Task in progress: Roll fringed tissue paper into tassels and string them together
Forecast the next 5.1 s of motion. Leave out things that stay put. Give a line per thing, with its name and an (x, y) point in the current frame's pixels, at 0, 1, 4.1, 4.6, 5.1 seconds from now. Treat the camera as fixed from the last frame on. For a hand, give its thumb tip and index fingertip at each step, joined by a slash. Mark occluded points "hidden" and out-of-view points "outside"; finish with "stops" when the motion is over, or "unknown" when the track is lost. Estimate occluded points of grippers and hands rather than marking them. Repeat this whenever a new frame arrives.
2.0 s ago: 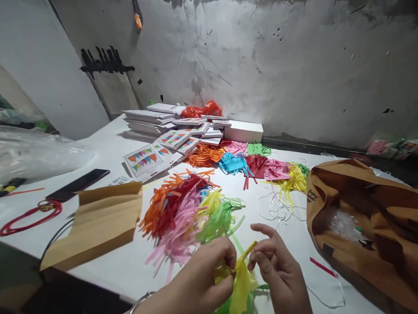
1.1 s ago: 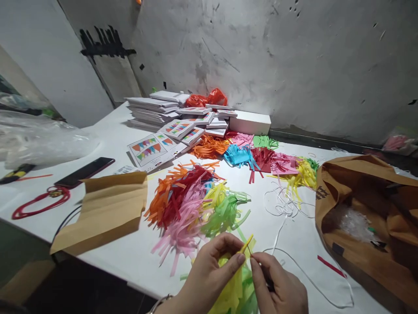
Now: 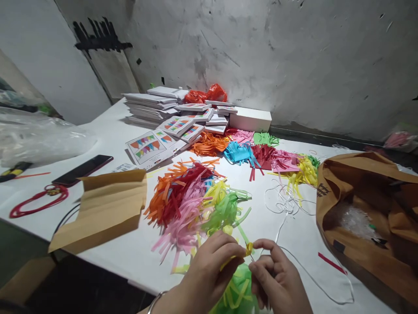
yellow tissue tassel: (229, 264) (224, 262) (213, 287) stops
pink tissue tassel: (182, 225) (182, 225) (216, 263) (206, 252) (206, 249)
metal needle: (252, 257) (243, 244) hidden hidden hidden
white string: (278, 234) (276, 226) hidden hidden hidden
left hand: (238, 258)/(248, 258) (233, 246)/(236, 247) (227, 246)/(224, 240) (225, 246)/(225, 250) (223, 249)/(230, 257)
right hand: (251, 256)/(250, 248) (243, 250)/(241, 253) unknown

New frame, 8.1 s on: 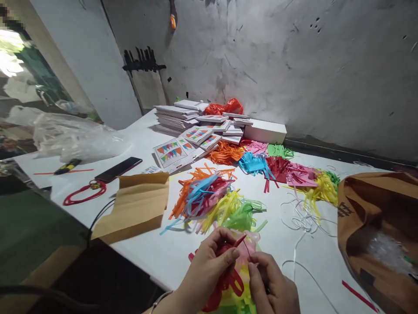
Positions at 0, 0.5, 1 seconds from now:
red tissue tassel: (225, 275) (228, 269) (219, 260)
left hand: (242, 247)/(234, 245) (242, 250)/(233, 248) (238, 260)/(242, 266)

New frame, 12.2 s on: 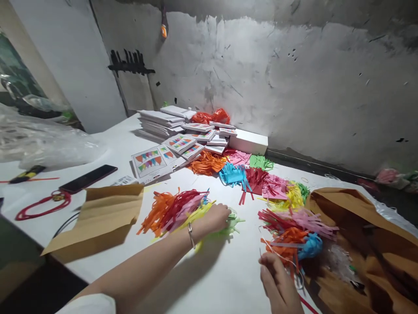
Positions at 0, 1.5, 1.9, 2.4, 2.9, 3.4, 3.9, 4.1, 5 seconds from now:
green tissue tassel: (225, 224) (202, 243) (194, 234) (215, 236) (206, 245) (208, 248) (208, 244) (205, 242) (213, 253)
yellow tissue tassel: (198, 215) (198, 215) (198, 215) (198, 215) (198, 215) (198, 215) (198, 215) (198, 215) (201, 235)
metal needle: (261, 253) hidden hidden hidden (227, 234) (228, 239) (228, 234) (227, 235) (241, 225)
white string: (299, 281) hidden hidden hidden (266, 262) (265, 259) (264, 256) (265, 259) hidden
left hand: (235, 218)/(233, 214) (207, 239)/(208, 240) (219, 245)/(227, 235) (211, 238)/(215, 224) (220, 232)/(220, 233) (218, 246)/(222, 243) (216, 249)/(223, 248) (216, 253)/(228, 250) (224, 204)/(223, 207)
right hand: (262, 264)/(258, 267) (236, 226)/(232, 226) (227, 236)/(224, 239) (238, 231)/(234, 235) (229, 241)/(226, 251) (228, 242)/(227, 255) (229, 237)/(227, 237) (227, 236)/(226, 246) (241, 231)/(239, 236)

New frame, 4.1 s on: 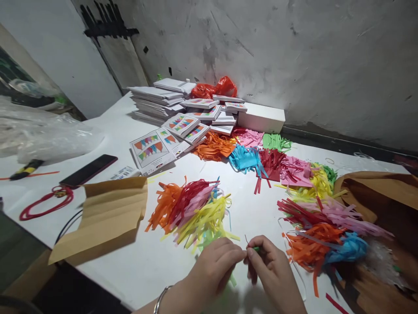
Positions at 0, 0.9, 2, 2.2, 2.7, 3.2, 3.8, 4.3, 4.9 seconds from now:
green tissue tassel: (222, 270) (234, 290) stops
yellow tissue tassel: (205, 220) (215, 238) (232, 263) (231, 266) (232, 266) (236, 271) (234, 275) (241, 278) (241, 278)
pink tissue tassel: (197, 203) (197, 203) (197, 203) (197, 203) (197, 203) (197, 203) (197, 203) (197, 203) (220, 223)
metal needle: (247, 240) (264, 228) (253, 239) (253, 239) (252, 244) (248, 234) (246, 234) (253, 233) (262, 233)
white string: (301, 279) hidden (312, 284) (312, 283) (312, 284) (313, 284) (311, 284) (281, 276) hidden
left hand: (235, 260)/(250, 261) (239, 199)/(237, 201) (249, 234)/(243, 236) (249, 235)/(243, 236) (249, 239)/(245, 243) (248, 246)/(250, 250) (248, 254)/(257, 257) (258, 242)/(261, 248) (239, 214)/(236, 206)
right hand: (248, 245)/(246, 251) (265, 237)/(261, 239) (261, 253)/(254, 256) (260, 253)/(253, 257) (258, 254)/(251, 260) (252, 246)/(247, 242) (251, 246)/(246, 249) (302, 230)/(297, 235) (266, 244)/(260, 245)

